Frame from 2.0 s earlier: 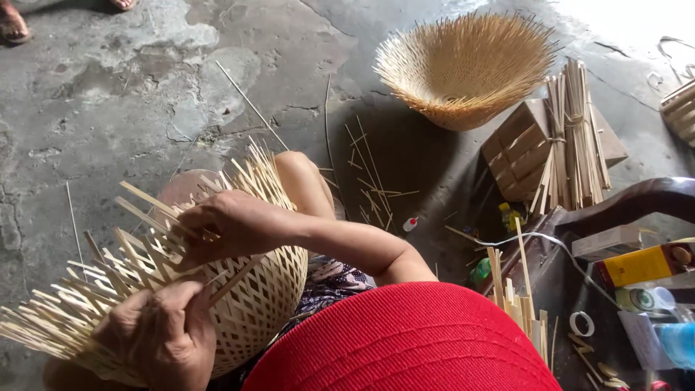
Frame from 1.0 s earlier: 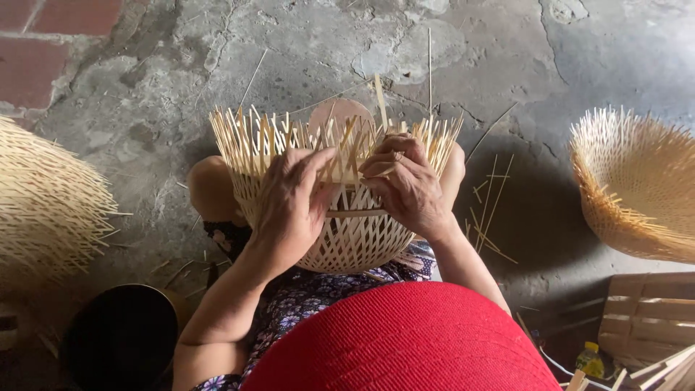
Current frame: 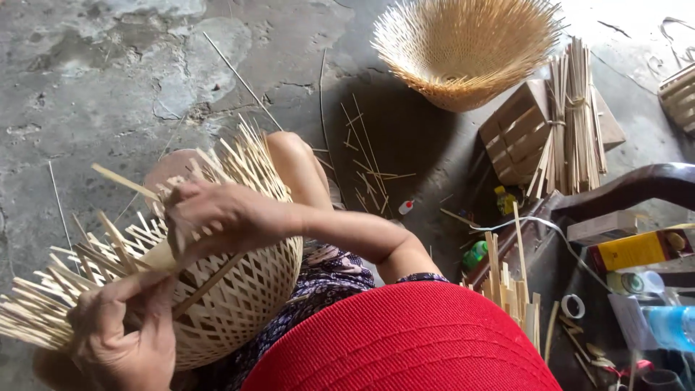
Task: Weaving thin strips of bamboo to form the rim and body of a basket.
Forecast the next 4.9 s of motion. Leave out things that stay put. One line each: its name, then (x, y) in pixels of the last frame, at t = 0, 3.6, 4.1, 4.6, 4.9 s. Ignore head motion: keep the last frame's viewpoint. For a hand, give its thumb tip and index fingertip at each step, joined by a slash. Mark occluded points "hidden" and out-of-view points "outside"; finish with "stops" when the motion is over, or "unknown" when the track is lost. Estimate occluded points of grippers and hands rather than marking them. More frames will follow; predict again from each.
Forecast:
partly woven open-lattice bamboo basket: (179, 272) (202, 255) (201, 250) (162, 286) (154, 305)
right hand: (188, 267)/(182, 251) (187, 288)/(161, 263) (182, 288)/(177, 261) (191, 267)/(178, 255) (187, 280)/(177, 261)

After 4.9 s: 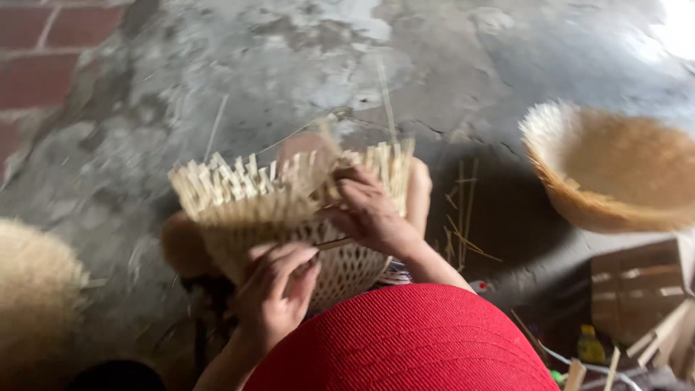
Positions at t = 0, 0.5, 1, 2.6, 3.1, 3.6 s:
partly woven open-lattice bamboo basket: (299, 223) (305, 229) (306, 223) (358, 209) (356, 207) (334, 220)
left hand: (312, 258)/(304, 246) (294, 225)/(278, 197) (300, 224)/(291, 214) unknown
right hand: (322, 220)/(327, 202) (322, 220)/(320, 199) (324, 215)/(325, 194) (305, 219)/(297, 200) (298, 224)/(289, 206) (316, 242)/(308, 215)

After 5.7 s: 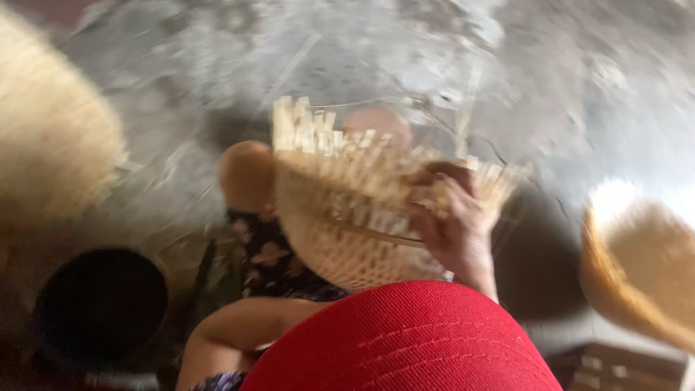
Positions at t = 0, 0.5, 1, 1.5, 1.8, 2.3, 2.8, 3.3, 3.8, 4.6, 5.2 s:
partly woven open-lattice bamboo basket: (375, 206) (406, 204) (357, 198) (355, 193) (348, 190) (349, 191) (349, 192) (354, 196) (354, 193) (358, 198) (354, 202)
right hand: (418, 202)/(418, 186) (365, 215)/(371, 172) (359, 197)/(349, 174) (367, 187)/(373, 165) (365, 181)/(378, 164) (366, 178)/(379, 167) (364, 181)/(371, 164) (359, 199)/(372, 175) (359, 184)/(368, 171) (356, 196)/(371, 175) (353, 203)/(367, 179)

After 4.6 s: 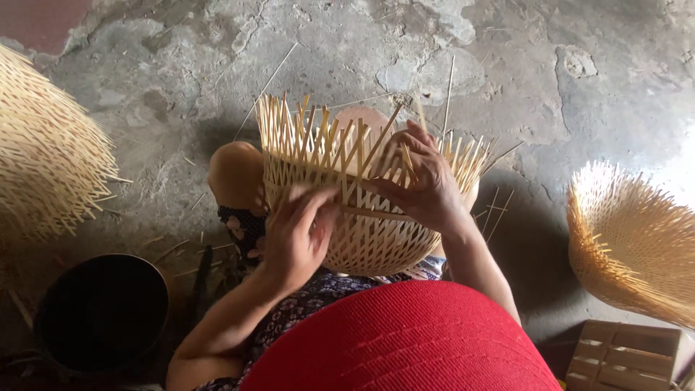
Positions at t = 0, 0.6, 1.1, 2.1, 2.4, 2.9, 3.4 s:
partly woven open-lattice bamboo basket: (367, 190) (362, 194) (363, 189) (350, 191) (347, 185) (354, 185) (363, 178)
left hand: (339, 210)/(335, 189) (350, 197)/(343, 187) (330, 231)/(320, 202) (265, 196)/(267, 186) (249, 160)/(263, 148) (277, 181)/(270, 147) (340, 220)/(333, 205)
right hand: (364, 189)/(380, 168) (361, 196)/(375, 171) (362, 181)/(371, 157) (422, 179)/(474, 131) (485, 172)/(483, 159) (468, 184)/(467, 167) (437, 165)/(461, 140)

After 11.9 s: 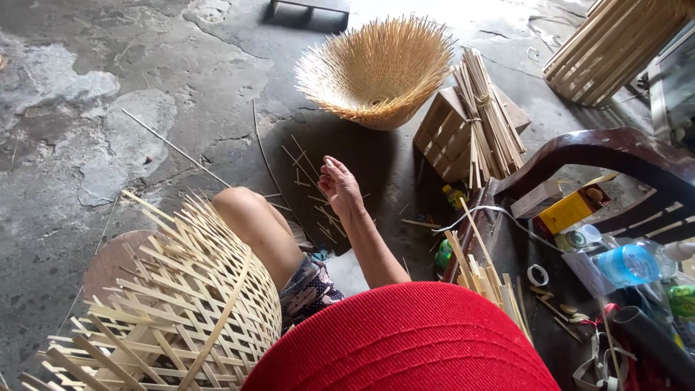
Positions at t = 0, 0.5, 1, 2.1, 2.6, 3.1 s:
partly woven open-lattice bamboo basket: hidden hidden (123, 371) outside outside outside
right hand: (328, 163)/(326, 159) (324, 165)/(321, 162) (287, 178)/(286, 171) (145, 357)/(78, 312) (150, 346)/(151, 334) (140, 359)/(120, 357)

